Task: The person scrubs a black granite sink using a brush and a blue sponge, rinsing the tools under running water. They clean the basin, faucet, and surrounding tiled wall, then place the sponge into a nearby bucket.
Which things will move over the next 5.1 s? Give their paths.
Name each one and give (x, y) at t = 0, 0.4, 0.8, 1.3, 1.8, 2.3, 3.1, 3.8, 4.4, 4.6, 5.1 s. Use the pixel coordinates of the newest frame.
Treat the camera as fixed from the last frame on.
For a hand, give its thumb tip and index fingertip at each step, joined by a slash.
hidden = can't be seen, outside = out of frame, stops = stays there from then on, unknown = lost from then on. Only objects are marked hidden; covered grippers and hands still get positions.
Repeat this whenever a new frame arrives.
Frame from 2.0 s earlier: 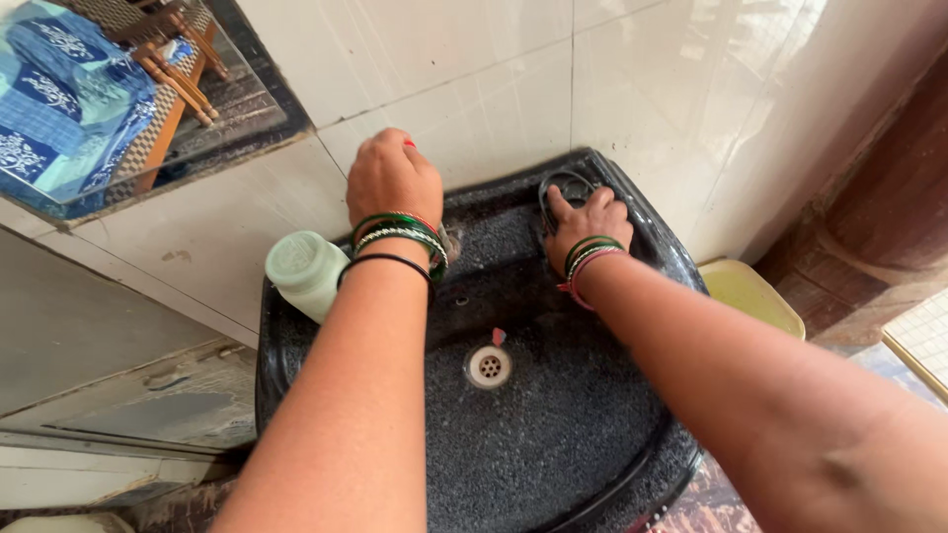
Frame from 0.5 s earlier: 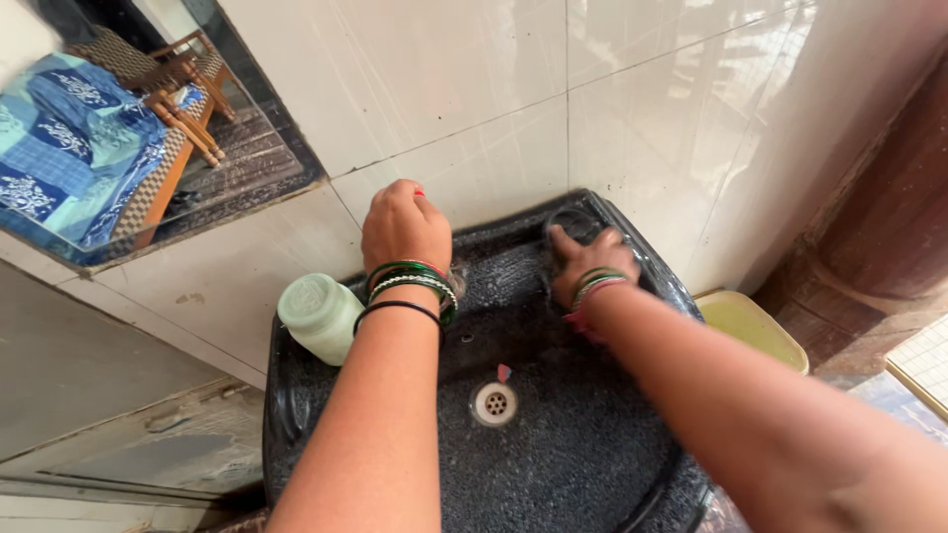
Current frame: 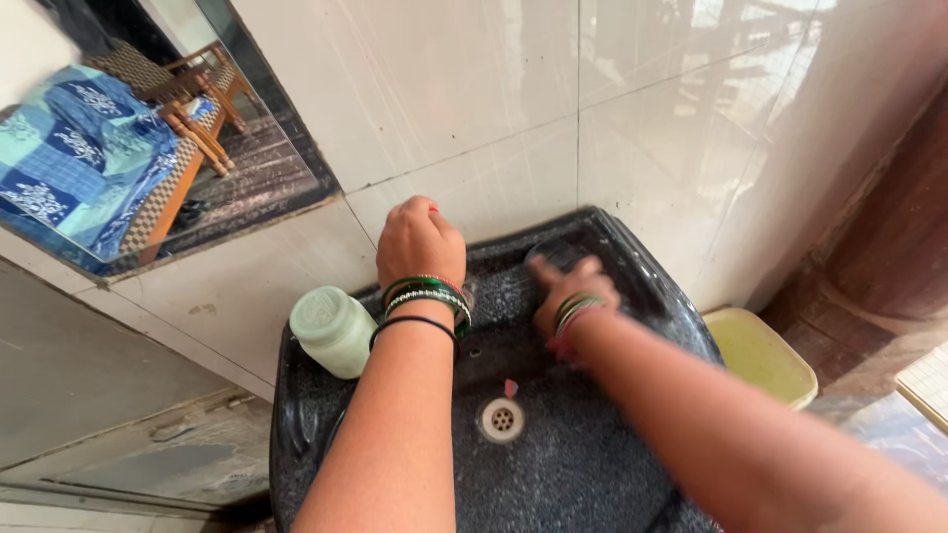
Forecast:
black scrub brush with orange bristles: (560, 269) (585, 277) (588, 282) (593, 274) (576, 252) (578, 254) (586, 258) (575, 252) (573, 245) (541, 256) (539, 249)
left hand: (430, 216)/(432, 215) (425, 215)/(427, 211) (413, 210)/(416, 206) (421, 216)/(423, 212) (422, 217)/(424, 212) (417, 218)/(421, 212) (422, 221)/(426, 216) (423, 226)/(425, 223) (434, 229)/(437, 222) (441, 224)/(443, 218) (424, 222)/(411, 214)
right hand: (551, 311)/(547, 256) (594, 320)/(567, 263) (599, 315)/(563, 266) (610, 332)/(568, 268) (609, 334)/(562, 260) (597, 321)/(562, 257) (608, 344)/(567, 254) (590, 288)/(546, 249) (590, 284)/(541, 257) (558, 292)/(516, 264) (567, 289)/(519, 263)

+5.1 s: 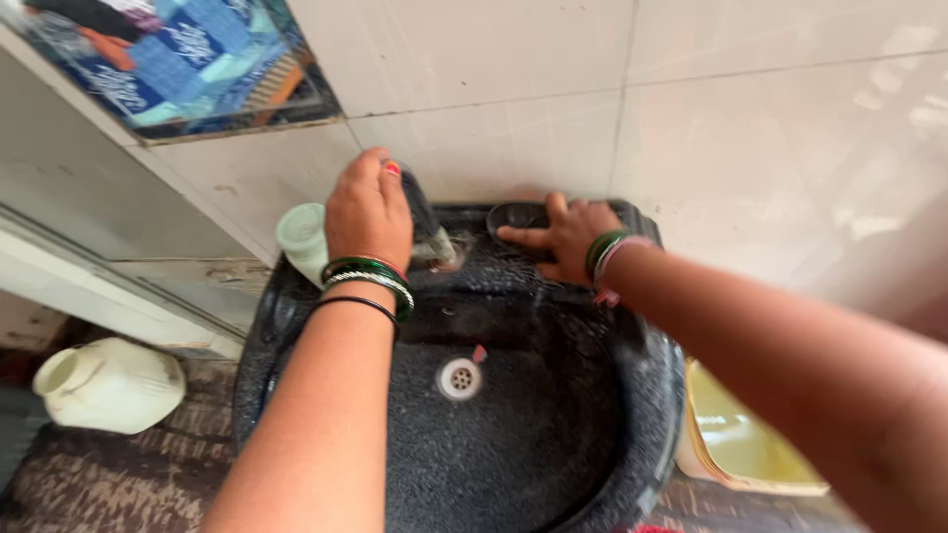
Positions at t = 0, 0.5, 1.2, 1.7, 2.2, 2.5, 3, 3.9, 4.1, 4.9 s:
black scrub brush with orange bristles: (527, 228) (513, 232) (543, 232) (558, 240) (554, 227) (499, 238) (496, 233) (513, 230) (495, 235) (524, 224)
left hand: (388, 168)/(383, 155) (384, 189)/(375, 161) (436, 214)/(390, 115) (444, 207)/(382, 118) (446, 197)/(377, 111) (450, 197)/(382, 113) (454, 196)/(385, 114) (455, 198)/(384, 121) (450, 198)/(380, 123) (446, 193)/(375, 121)
right hand: (540, 279)/(503, 236) (534, 274)/(491, 236) (560, 285)/(518, 239) (575, 284)/(526, 249) (582, 277)/(521, 248) (525, 279)/(473, 247) (521, 275)/(469, 245) (548, 285)/(494, 251) (530, 285)/(474, 254) (554, 280)/(497, 249)

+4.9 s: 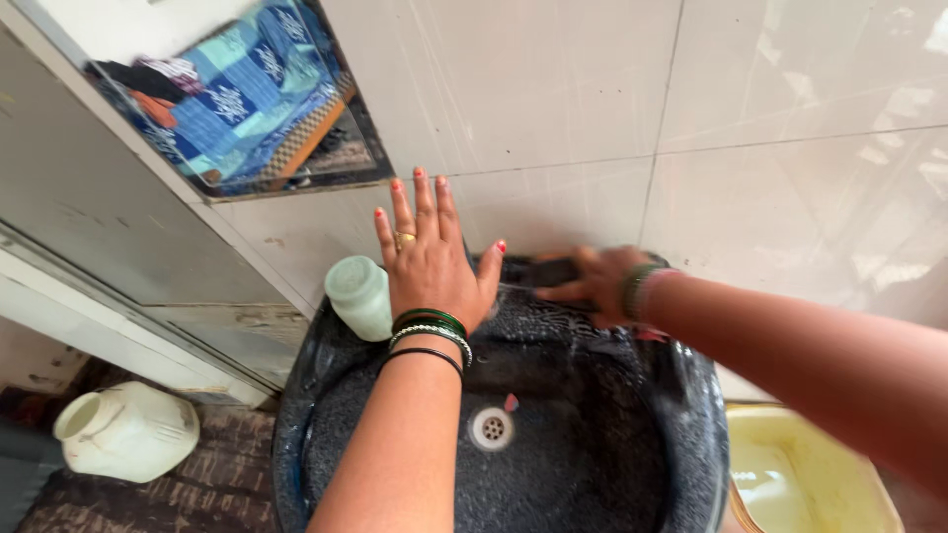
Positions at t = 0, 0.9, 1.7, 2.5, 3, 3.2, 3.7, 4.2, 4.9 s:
black scrub brush with orange bristles: (563, 277) (588, 288) (531, 285) (527, 292) (475, 284) (481, 301) (485, 307) (489, 301) (471, 261)
left hand: (497, 248)/(435, 181) (502, 250)/(441, 183) (501, 253)/(442, 189) (456, 239)/(450, 218) (449, 224)/(442, 204) (448, 222)/(440, 204) (444, 221)/(430, 198) (447, 214)/(427, 193) (455, 205)/(423, 180)
right hand: (592, 333)/(535, 300) (618, 338)/(558, 310) (565, 341)/(510, 305) (514, 305)/(506, 250) (477, 283)/(481, 245) (472, 293)/(486, 249) (468, 295)/(481, 248) (470, 286)/(479, 240) (472, 276)/(481, 224)

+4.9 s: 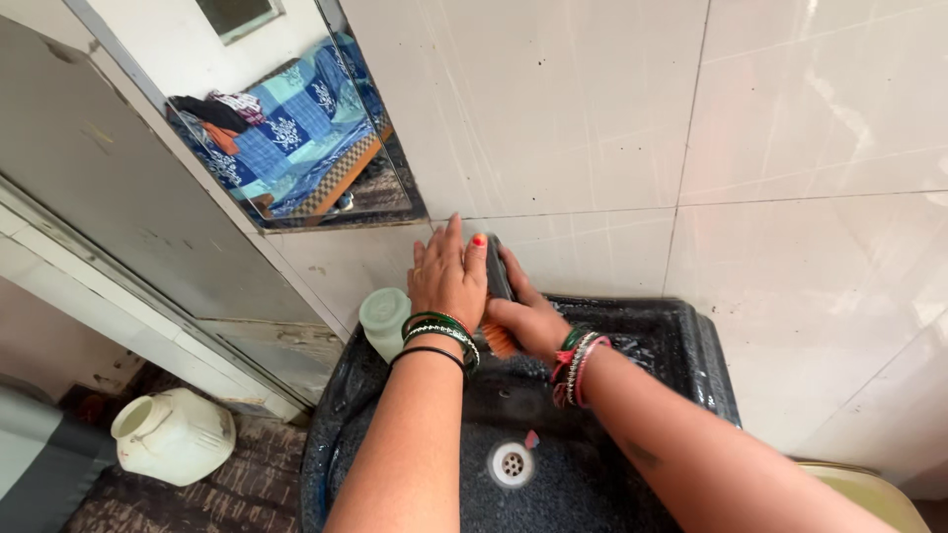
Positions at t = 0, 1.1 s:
black scrub brush with orange bristles: (496, 293) (513, 323)
left hand: (484, 240)/(456, 216) (463, 238)/(453, 221)
right hand: (496, 308)/(508, 258) (496, 318)/(513, 278)

